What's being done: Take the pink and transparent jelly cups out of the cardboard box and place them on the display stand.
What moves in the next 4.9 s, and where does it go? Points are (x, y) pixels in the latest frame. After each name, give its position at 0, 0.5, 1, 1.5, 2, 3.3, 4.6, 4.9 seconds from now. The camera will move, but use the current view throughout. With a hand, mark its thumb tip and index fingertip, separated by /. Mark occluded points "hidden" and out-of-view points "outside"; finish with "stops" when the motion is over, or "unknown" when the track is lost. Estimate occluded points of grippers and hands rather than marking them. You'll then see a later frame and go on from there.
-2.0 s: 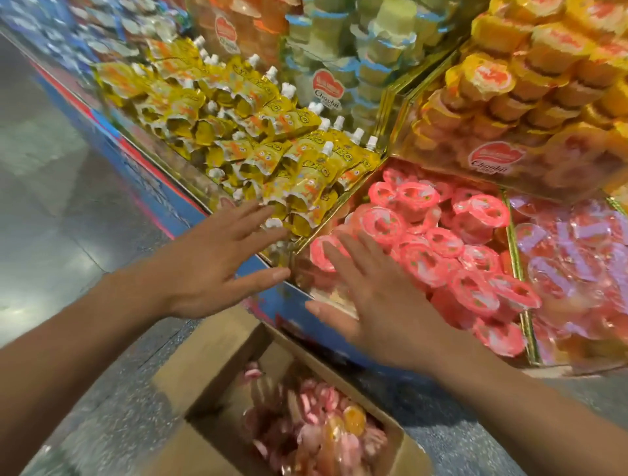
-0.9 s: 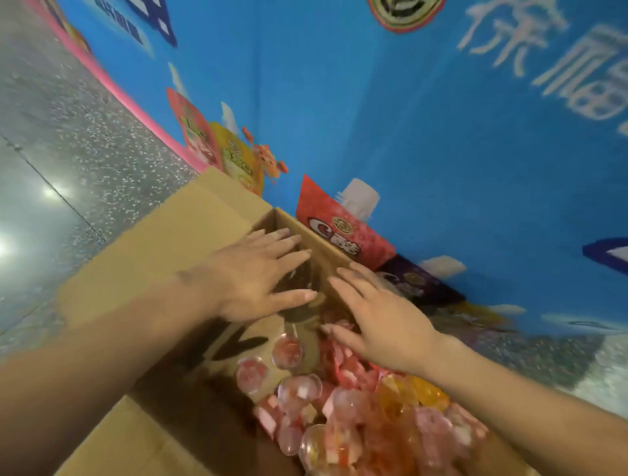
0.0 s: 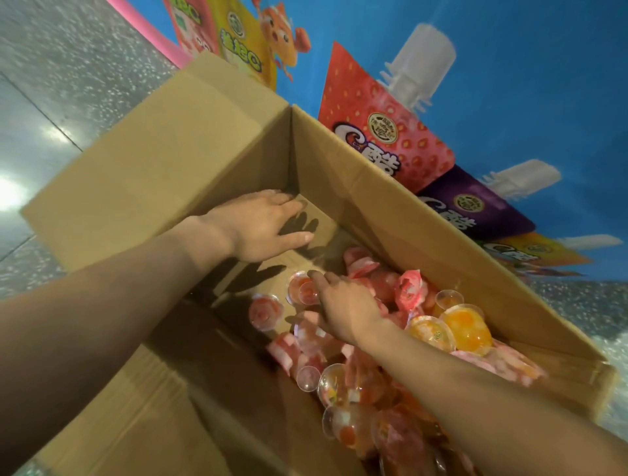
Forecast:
transparent jelly cup with purple label: (302, 289) (306, 280) (332, 233) (325, 218) (306, 219) (301, 209) hidden hidden
pink jelly cup: hidden hidden hidden hidden (354, 292) (343, 266) outside hidden
left hand: (312, 234)/(305, 198) (308, 220)/(299, 195) (320, 212)/(302, 228) (346, 216)/(342, 216) (322, 246)/(308, 224) (318, 232)/(303, 203) outside unknown
right hand: (300, 312)/(311, 272) (312, 293)/(318, 273) (341, 253)/(353, 234) (331, 252)/(341, 231) (370, 306)/(362, 282) (346, 272)/(348, 260) (574, 79)/outside unknown

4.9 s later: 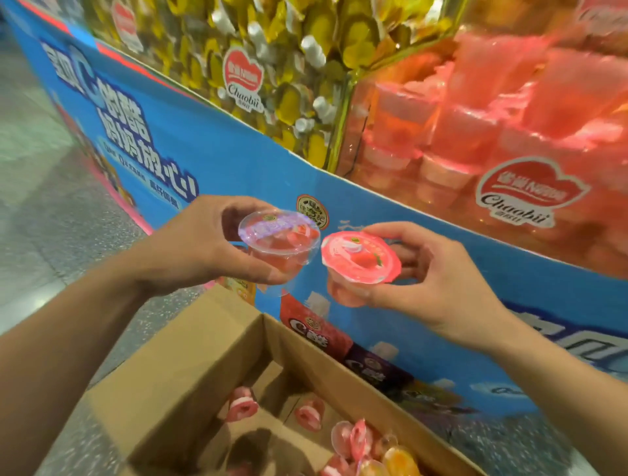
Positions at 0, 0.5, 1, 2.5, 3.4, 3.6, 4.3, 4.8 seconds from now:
transparent jelly cup with purple label: (280, 240) outside outside outside outside outside outside outside
pink jelly cup: (359, 263) outside outside hidden hidden hidden hidden (589, 67)
left hand: (282, 287)/(295, 232) outside unknown

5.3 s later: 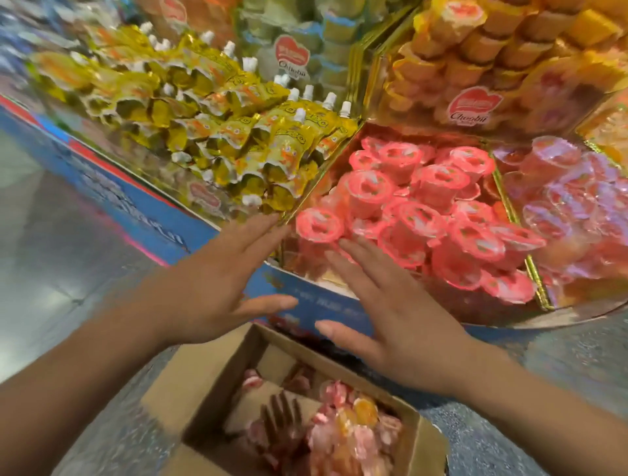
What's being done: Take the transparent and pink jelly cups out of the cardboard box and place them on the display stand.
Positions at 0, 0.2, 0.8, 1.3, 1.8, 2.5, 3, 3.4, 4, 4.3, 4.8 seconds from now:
transparent jelly cup with purple label: hidden hidden (284, 436) (284, 436) (284, 436) (280, 401) (275, 381) (274, 376) (271, 379) stops
left hand: (291, 301)/(290, 223) (264, 331)/(266, 262) (265, 372)/(267, 327) (283, 380)/(279, 343) (281, 378)/(279, 345) (272, 380)/(268, 355) (275, 377)/(274, 387) (277, 368)/(278, 371) (278, 382)/(274, 371) stops
right hand: (322, 323)/(329, 251) (288, 352)/(294, 290) (279, 381)/(284, 347) (293, 420)/(290, 388) (294, 450)/(290, 420) (289, 406)/(291, 394) (283, 388)/(284, 371) (289, 405)/(289, 375) (330, 403)/(332, 382) (336, 405)/(336, 387) (324, 405)/(326, 380)

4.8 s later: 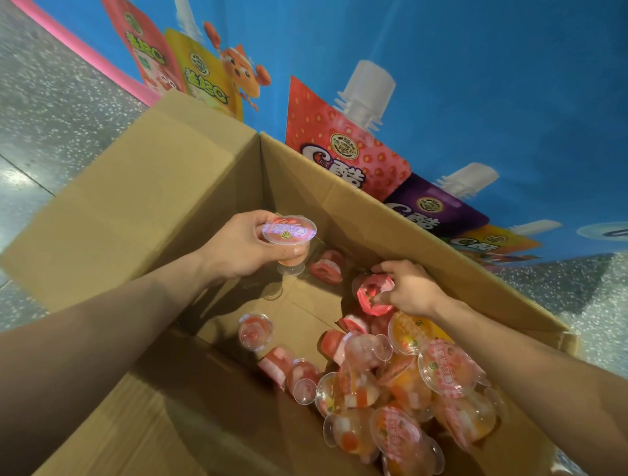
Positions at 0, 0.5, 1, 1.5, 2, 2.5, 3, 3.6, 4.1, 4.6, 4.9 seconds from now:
transparent jelly cup with purple label: (289, 237) (281, 202) outside hidden hidden hidden hidden hidden hidden hidden hidden
pink jelly cup: (376, 292) (364, 221) outside hidden hidden hidden hidden hidden hidden hidden hidden
left hand: (301, 251)/(292, 234) (293, 238)/(283, 200) (349, 40)/outside unknown
right hand: (372, 303)/(373, 268) (366, 229)/(365, 194) outside unknown

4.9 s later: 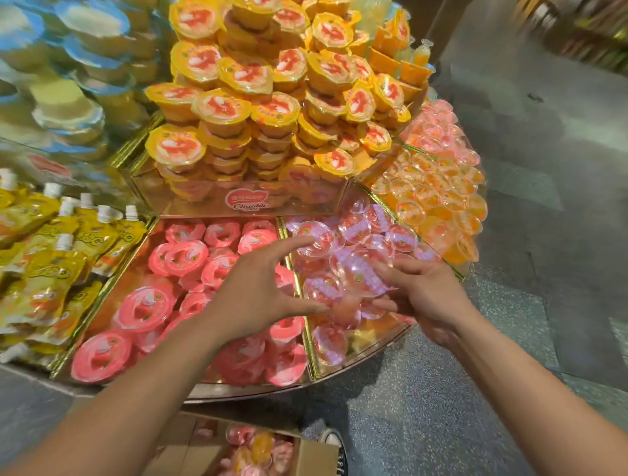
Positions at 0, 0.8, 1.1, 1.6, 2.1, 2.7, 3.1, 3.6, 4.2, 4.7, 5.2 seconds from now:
transparent jelly cup with purple label: (359, 271) (359, 245) (354, 247) (356, 248) (356, 248) hidden hidden hidden hidden hidden hidden
pink jelly cup: (149, 453) (149, 453) (149, 453) (149, 453) (149, 453) (149, 453) (149, 453) (152, 452) (156, 451) (160, 451) (163, 448)
left hand: (328, 314)/(320, 238) (265, 311)/(255, 241) (261, 315)/(252, 244) (207, 341)/(206, 255) outside/(53, 383) outside/(93, 442) outside/(132, 427) (155, 455)/(152, 423) (160, 452)/(153, 438) stops
right hand: (373, 269)/(371, 267) (364, 244)/(368, 250) (367, 230)/(378, 238) (270, 327)/(293, 256) outside/(119, 402) outside/(122, 445) outside/(158, 439) (189, 456)/(183, 424) (204, 448)/(204, 434) (212, 433)/(212, 429) (196, 442)/(200, 427)

